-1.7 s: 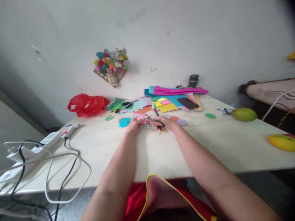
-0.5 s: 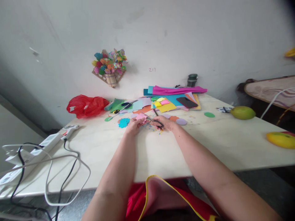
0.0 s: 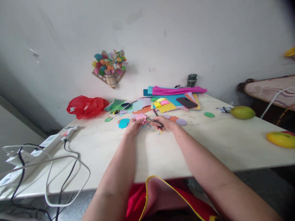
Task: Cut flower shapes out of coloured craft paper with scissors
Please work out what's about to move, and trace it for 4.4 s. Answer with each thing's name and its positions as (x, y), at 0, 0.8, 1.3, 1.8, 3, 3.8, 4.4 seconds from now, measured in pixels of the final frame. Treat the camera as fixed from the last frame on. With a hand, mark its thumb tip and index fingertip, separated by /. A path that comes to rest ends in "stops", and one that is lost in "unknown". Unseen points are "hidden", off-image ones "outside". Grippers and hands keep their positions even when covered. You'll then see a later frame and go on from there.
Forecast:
black-handled scissors: (155, 122) (155, 121) (156, 120) (155, 120) (157, 112) (158, 112) (160, 113)
pink paper flower: (141, 118) (139, 117) (141, 118) (143, 118) (148, 116) stops
right hand: (149, 123)/(153, 125) (149, 125)/(154, 125) (148, 123)/(154, 124) (148, 124)/(154, 125) (151, 117)/(154, 113) (152, 116)/(156, 113) (154, 114)/(157, 113)

